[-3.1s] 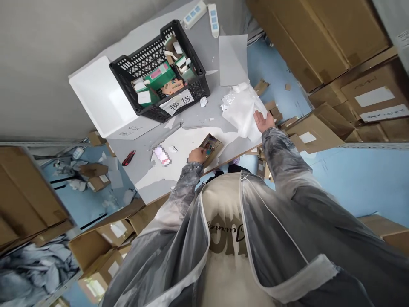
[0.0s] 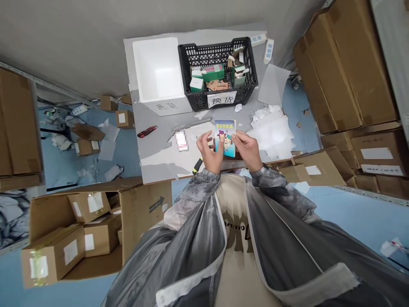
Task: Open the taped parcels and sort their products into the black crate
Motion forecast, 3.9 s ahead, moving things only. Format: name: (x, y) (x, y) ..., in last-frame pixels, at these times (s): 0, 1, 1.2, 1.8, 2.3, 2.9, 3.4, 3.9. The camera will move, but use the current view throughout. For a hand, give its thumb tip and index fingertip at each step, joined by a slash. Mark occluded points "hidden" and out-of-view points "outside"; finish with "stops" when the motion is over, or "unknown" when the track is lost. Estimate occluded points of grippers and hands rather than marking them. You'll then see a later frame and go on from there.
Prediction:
small open cardboard box: (234, 153) (234, 153) (234, 153) (234, 153) (234, 153) (234, 153) (228, 152) (237, 142)
small colorful booklet: (225, 138) (215, 141) (213, 142) (219, 141) (221, 141) (225, 88) (212, 80) (212, 80)
left hand: (224, 137)/(216, 134) (210, 143)/(213, 152) (205, 143)/(210, 149) (197, 148)/(206, 143) (197, 150)/(207, 144) (216, 159)/(219, 159) (222, 165)/(224, 155) (230, 152)/(232, 157)
right hand: (231, 135)/(227, 137) (215, 137)/(212, 128) (217, 138)/(211, 127) (216, 137)/(205, 135) (220, 135)/(206, 131) (229, 79)/(218, 87) (248, 137)/(245, 139) (246, 149)/(249, 152)

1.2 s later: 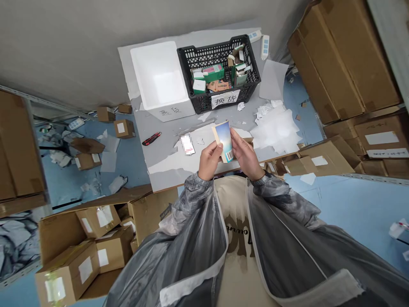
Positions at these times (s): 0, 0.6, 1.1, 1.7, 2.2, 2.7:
small open cardboard box: (242, 151) (242, 151) (242, 151) (242, 151) (239, 150) (246, 140)
small colorful booklet: (224, 142) (230, 140) (232, 139) (227, 87) (213, 80) (213, 80)
left hand: (226, 143)/(226, 148) (219, 149)/(223, 143) (218, 151)/(224, 144) (231, 158)/(232, 158) (232, 164)/(233, 153) (240, 151)/(241, 155)
right hand: (237, 136)/(226, 127) (236, 136)/(220, 135) (241, 133)/(222, 131) (236, 77)/(225, 85) (257, 133)/(254, 136) (256, 146)/(259, 148)

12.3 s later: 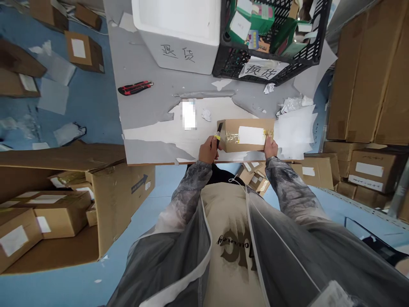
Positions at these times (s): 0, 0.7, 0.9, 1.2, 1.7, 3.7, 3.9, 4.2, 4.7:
taped parcel with white label: (247, 136) (246, 133) (245, 133) (245, 133) (245, 132) (240, 132) (240, 131) (242, 129) (243, 129)
yellow and black utility knife: (218, 136) (217, 133) (217, 135) (216, 138) (217, 152) (214, 141) (245, 134) (251, 131) (251, 130)
left hand: (217, 135)/(220, 141) (216, 134)/(218, 140) (214, 138)/(214, 141) (214, 143)/(212, 143) (216, 157)/(212, 157) (214, 148)/(211, 135) (239, 141)/(240, 132) (250, 135)/(253, 127) (247, 135)/(252, 129)
right hand: (267, 131)/(261, 137) (238, 149)/(243, 120) (239, 148)/(243, 119) (238, 148)/(242, 119) (237, 148)/(241, 118) (253, 137)/(269, 125) (257, 139)/(257, 130) (260, 136)/(253, 133) (260, 137)/(254, 133)

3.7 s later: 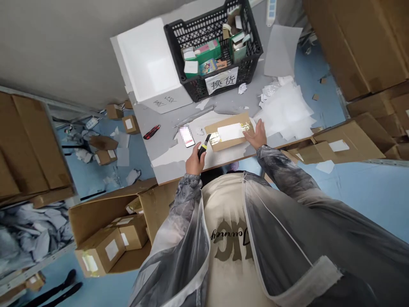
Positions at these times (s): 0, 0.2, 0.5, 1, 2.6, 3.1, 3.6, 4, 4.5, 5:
taped parcel with white label: (229, 132) (228, 131) (228, 129) (228, 129) hidden (212, 135) (226, 139) (223, 141) stops
yellow and black utility knife: (203, 147) (227, 133) (235, 128) (234, 127) (204, 132) (195, 138) (207, 133) (191, 148) (203, 160) (204, 161)
left hand: (204, 152)/(200, 143) (222, 140)/(223, 132) (232, 132)/(236, 124) (230, 132)/(235, 126) (203, 137)/(200, 129) (205, 141)/(197, 138) (213, 133)/(211, 128) (192, 151)/(188, 147) (204, 162)/(202, 157) (204, 163)/(203, 159)
right hand: (241, 132)/(254, 116) (243, 132)/(245, 125) (244, 129)/(243, 129) (244, 130)/(242, 128) unknown

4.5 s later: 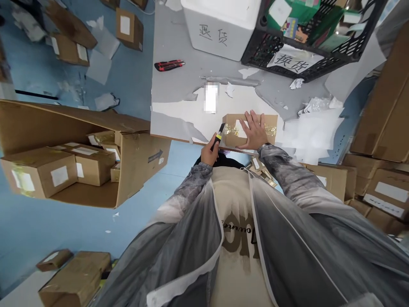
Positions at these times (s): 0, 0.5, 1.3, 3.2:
yellow and black utility knife: (218, 137) (218, 138) (219, 149) (214, 128)
left hand: (218, 140)/(215, 133) (218, 142)/(215, 134) (216, 155)/(216, 144) (231, 131)/(225, 121)
right hand: (233, 147)/(237, 119) (233, 148)/(237, 117) (233, 142)/(238, 117) (241, 126)/(243, 116)

